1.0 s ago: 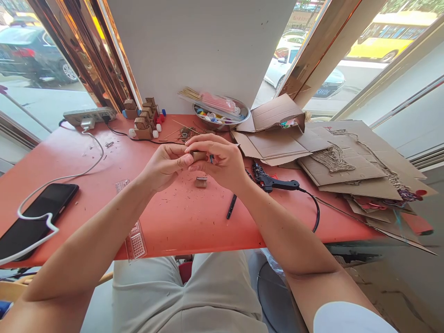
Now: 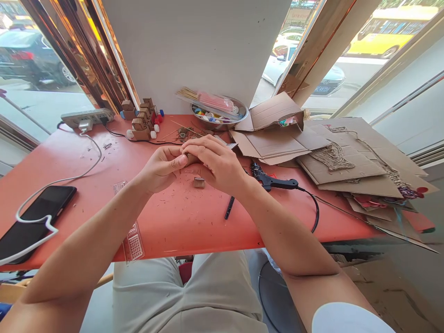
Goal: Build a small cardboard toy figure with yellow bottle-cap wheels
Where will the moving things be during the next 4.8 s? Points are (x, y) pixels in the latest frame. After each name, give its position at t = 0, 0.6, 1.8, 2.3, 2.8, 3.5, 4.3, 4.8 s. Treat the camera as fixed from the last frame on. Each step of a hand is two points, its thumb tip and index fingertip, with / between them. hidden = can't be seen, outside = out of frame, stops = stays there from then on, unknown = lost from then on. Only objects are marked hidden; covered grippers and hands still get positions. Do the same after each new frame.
left hand: (193, 157)/(193, 163) (195, 166)/(194, 172) (187, 161)/(187, 166) (189, 161)/(193, 162) (190, 164)/(193, 167) (188, 165)/(192, 161) (190, 154)/(192, 174) (189, 157)/(192, 175)
right hand: (182, 166)/(172, 156) (179, 169)/(184, 167) (182, 165)/(172, 159) (184, 165)/(174, 157) (180, 169)/(173, 160) (182, 164)/(181, 166) (182, 165)/(182, 158) (188, 163)/(181, 163)

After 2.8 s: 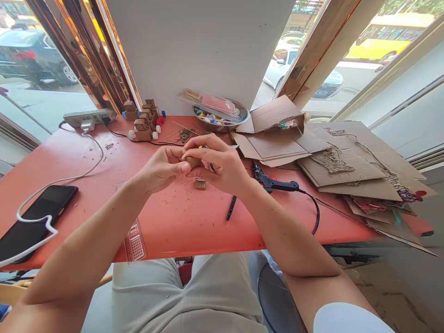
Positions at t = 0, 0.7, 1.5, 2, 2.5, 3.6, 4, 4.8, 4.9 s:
small folded brown cardboard piece: (193, 162) (192, 162) (197, 159) (196, 162) (196, 159) (191, 168) (194, 160) (193, 148) (193, 148)
left hand: (194, 165)/(196, 168) (192, 167)/(195, 162) (194, 156)/(195, 175) (193, 158)/(195, 176) (193, 156)/(189, 171) (191, 170)/(193, 180) (196, 163)/(200, 174) (198, 162)/(190, 144) (192, 153)/(188, 141)
right hand: (183, 170)/(176, 160) (185, 165)/(183, 167) (185, 166)/(184, 159) (190, 164)/(184, 164) (187, 167)/(175, 156) (187, 165)/(183, 172) (188, 162)/(186, 166) (186, 156)/(187, 144) (183, 156)/(186, 144)

